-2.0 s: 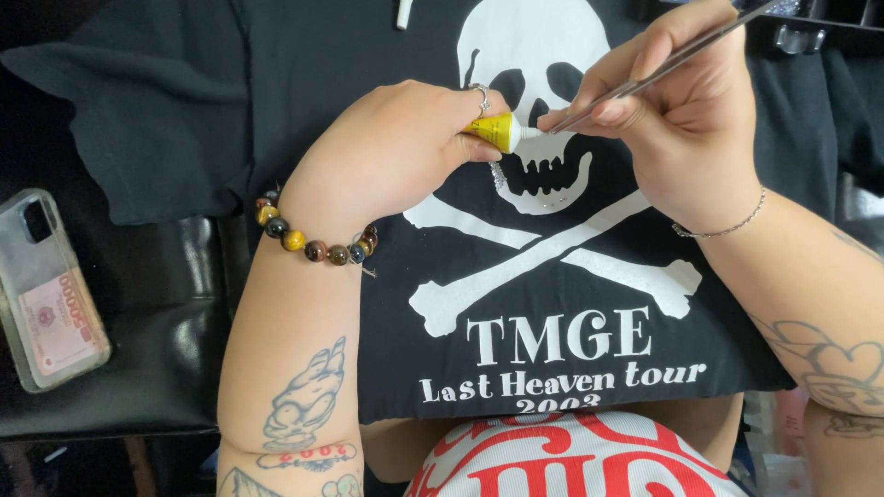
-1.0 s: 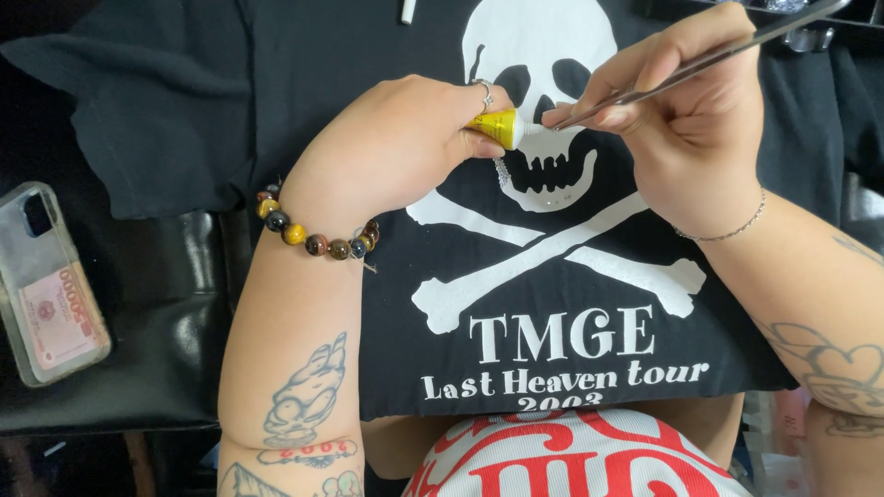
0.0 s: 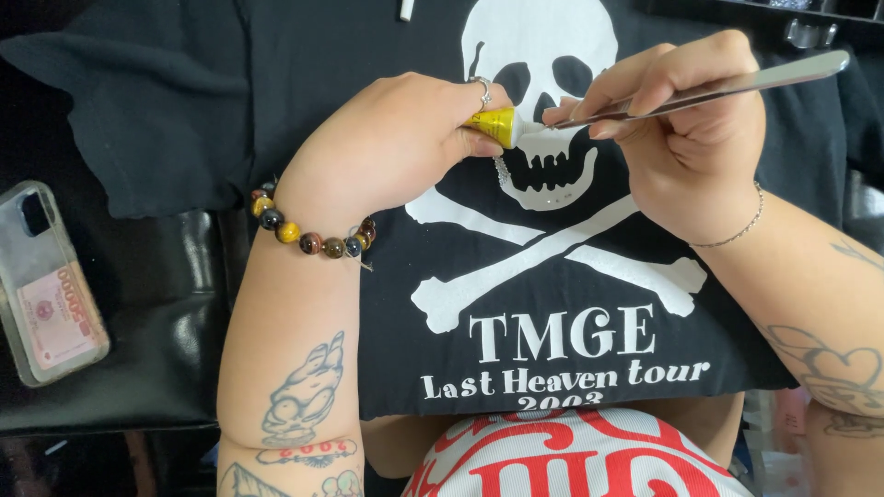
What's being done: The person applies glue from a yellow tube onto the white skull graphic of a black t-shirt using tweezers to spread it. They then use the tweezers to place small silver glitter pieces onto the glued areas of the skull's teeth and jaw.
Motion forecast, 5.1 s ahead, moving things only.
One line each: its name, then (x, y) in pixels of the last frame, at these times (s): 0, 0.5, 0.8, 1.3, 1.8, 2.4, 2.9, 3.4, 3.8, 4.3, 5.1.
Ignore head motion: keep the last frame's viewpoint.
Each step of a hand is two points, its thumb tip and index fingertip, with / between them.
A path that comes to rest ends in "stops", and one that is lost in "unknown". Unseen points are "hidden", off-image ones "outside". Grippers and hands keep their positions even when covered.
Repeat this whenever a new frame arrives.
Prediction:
yellow glue tube: (497, 126) (481, 107) (485, 108) (485, 108) (484, 108) (484, 109) (485, 109) (486, 110) (486, 111) (483, 118) (495, 116)
metal tweezers: (693, 95) (604, 132) (575, 145) (559, 163) (566, 155) (564, 153) (565, 150) (564, 151) (563, 153) (565, 152) (668, 13)
left hand: (488, 136)/(475, 148) (477, 121)/(473, 116) (479, 123)/(458, 133) (480, 121)/(474, 114) (478, 121)/(474, 111) (480, 124)/(471, 114) (481, 126)/(474, 115) (483, 127)/(464, 128) (483, 128)/(471, 114) (481, 153)/(478, 87) (492, 179)/(486, 99)
right hand: (589, 111)/(651, 100) (549, 149)/(568, 154) (552, 155)/(545, 166) (536, 170)/(535, 172) (547, 159)/(539, 167) (553, 158)/(539, 169) (564, 157)/(539, 168) (558, 159)/(541, 165) (557, 156)/(540, 167) (565, 156)/(545, 167) (690, 8)/outside

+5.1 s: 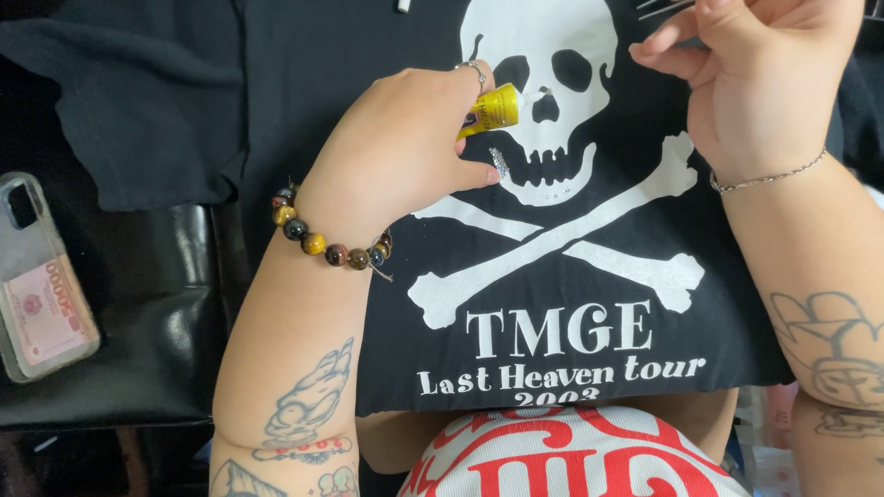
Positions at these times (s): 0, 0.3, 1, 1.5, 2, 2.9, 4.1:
metal tweezers: (668, 6) (663, 10) (622, 67) (601, 146) stops
left hand: (489, 172)/(484, 91) (489, 171)/(484, 88) (479, 179)/(474, 109) (480, 180)/(477, 101) stops
right hand: (691, 0)/outside outside (582, 114)/(614, 66) (550, 199)/(576, 165) (547, 202)/(569, 166) stops

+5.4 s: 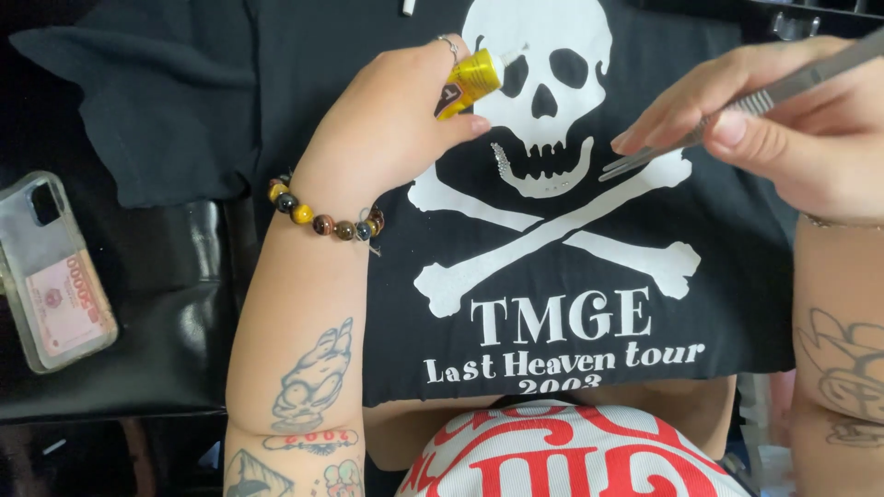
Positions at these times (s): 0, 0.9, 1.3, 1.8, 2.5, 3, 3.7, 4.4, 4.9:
yellow glue tube: (472, 80) (453, 56) (451, 73) (455, 81) (458, 82) stops
metal tweezers: (753, 105) (647, 54) (607, 82) (581, 108) (579, 110) (581, 111) (582, 110) (581, 110) (584, 123)
left hand: (482, 127)/(465, 80) (463, 81)/(460, 69) (461, 102)/(446, 90) (462, 104)/(443, 97) (466, 109)/(444, 96) stops
right hand: (709, 132)/(667, 135) (609, 86)/(625, 56) (572, 112)/(589, 91) (548, 135)/(564, 129) (545, 136)/(563, 130) (544, 139)/(561, 150) (546, 137)/(564, 139) (546, 138)/(565, 139) (549, 155)/(571, 149)

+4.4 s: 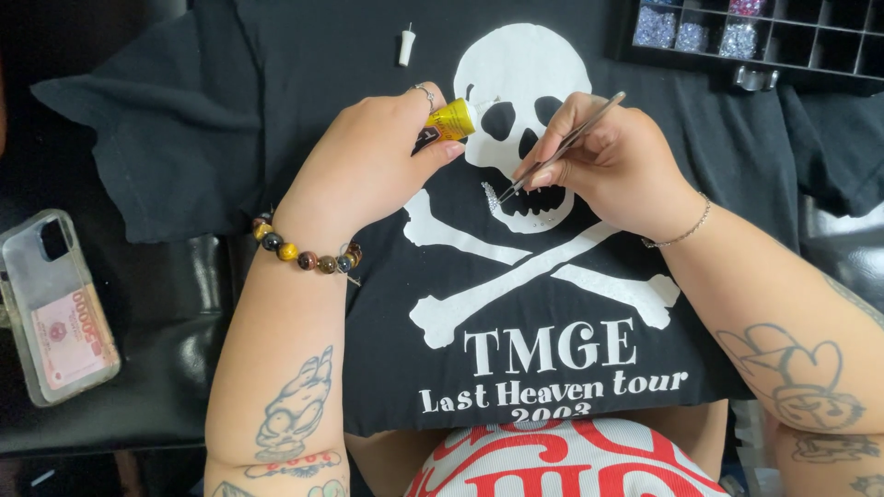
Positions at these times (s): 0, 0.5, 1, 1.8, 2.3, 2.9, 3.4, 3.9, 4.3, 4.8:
yellow glue tube: (449, 121) (449, 123) (450, 123) (451, 123) (453, 124) (452, 123) (453, 132) (460, 139) stops
left hand: (456, 147)/(430, 139) (456, 149)/(430, 139) (455, 147)/(429, 140) (455, 148)/(426, 142) (456, 149)/(428, 143) (456, 149)/(425, 143) (459, 180)/(436, 137) (472, 212)/(443, 140) (474, 219)/(445, 142) (474, 219)/(445, 143)
right hand: (529, 173)/(546, 175) (532, 189)/(552, 184) stops

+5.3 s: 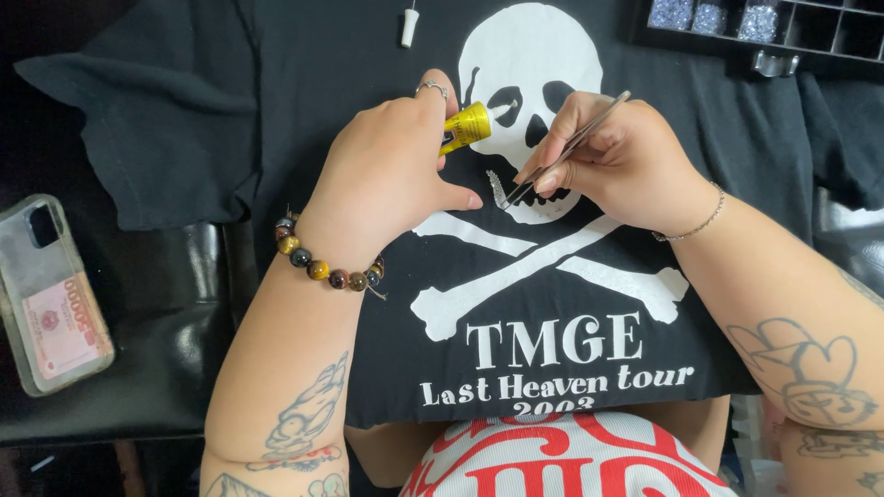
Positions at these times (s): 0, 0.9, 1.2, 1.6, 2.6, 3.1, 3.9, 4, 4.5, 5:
yellow glue tube: (467, 126) (466, 125) (463, 125) (463, 125) (464, 124) (464, 123) (495, 137) stops
metal tweezers: (568, 149) (637, 77) (611, 94) (600, 117) (589, 142) (590, 109) (644, 67) (643, 68) (645, 72) (654, 78)
left hand: (478, 209)/(449, 126) (476, 209)/(445, 129) (472, 206)/(443, 128) (470, 205)/(443, 128) (469, 205)/(445, 126) (471, 202)/(444, 127) (499, 155)/(493, 138) (499, 155)/(492, 136) stops
right hand: (535, 180)/(551, 183) (600, 109)/(623, 73) (582, 133)/(602, 95) (569, 156)/(588, 122) (568, 179)/(577, 161) (551, 155)/(576, 119) (603, 87)/(640, 57) (597, 89)/(638, 61) (591, 94)/(641, 69) (590, 99)/(644, 79)

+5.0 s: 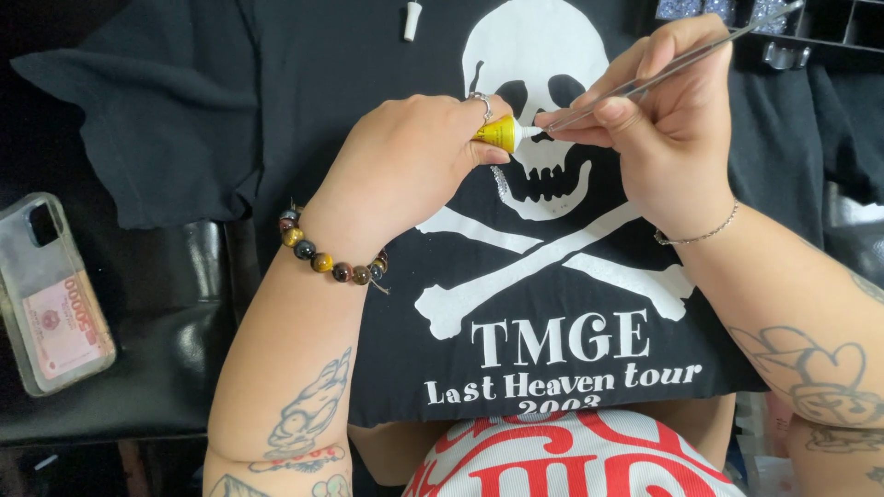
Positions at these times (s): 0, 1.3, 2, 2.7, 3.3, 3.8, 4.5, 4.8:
metal tweezers: (663, 73) (664, 76) (664, 78) (678, 69) (652, 76) (628, 124) (622, 129) (640, 103)
right hand: (597, 94)/(652, 74) (593, 99)/(648, 77) (594, 98)/(648, 78) (601, 85)/(655, 71) (616, 115)/(631, 82) (593, 171)/(610, 144) (587, 177)/(603, 152) (603, 140)/(633, 104)

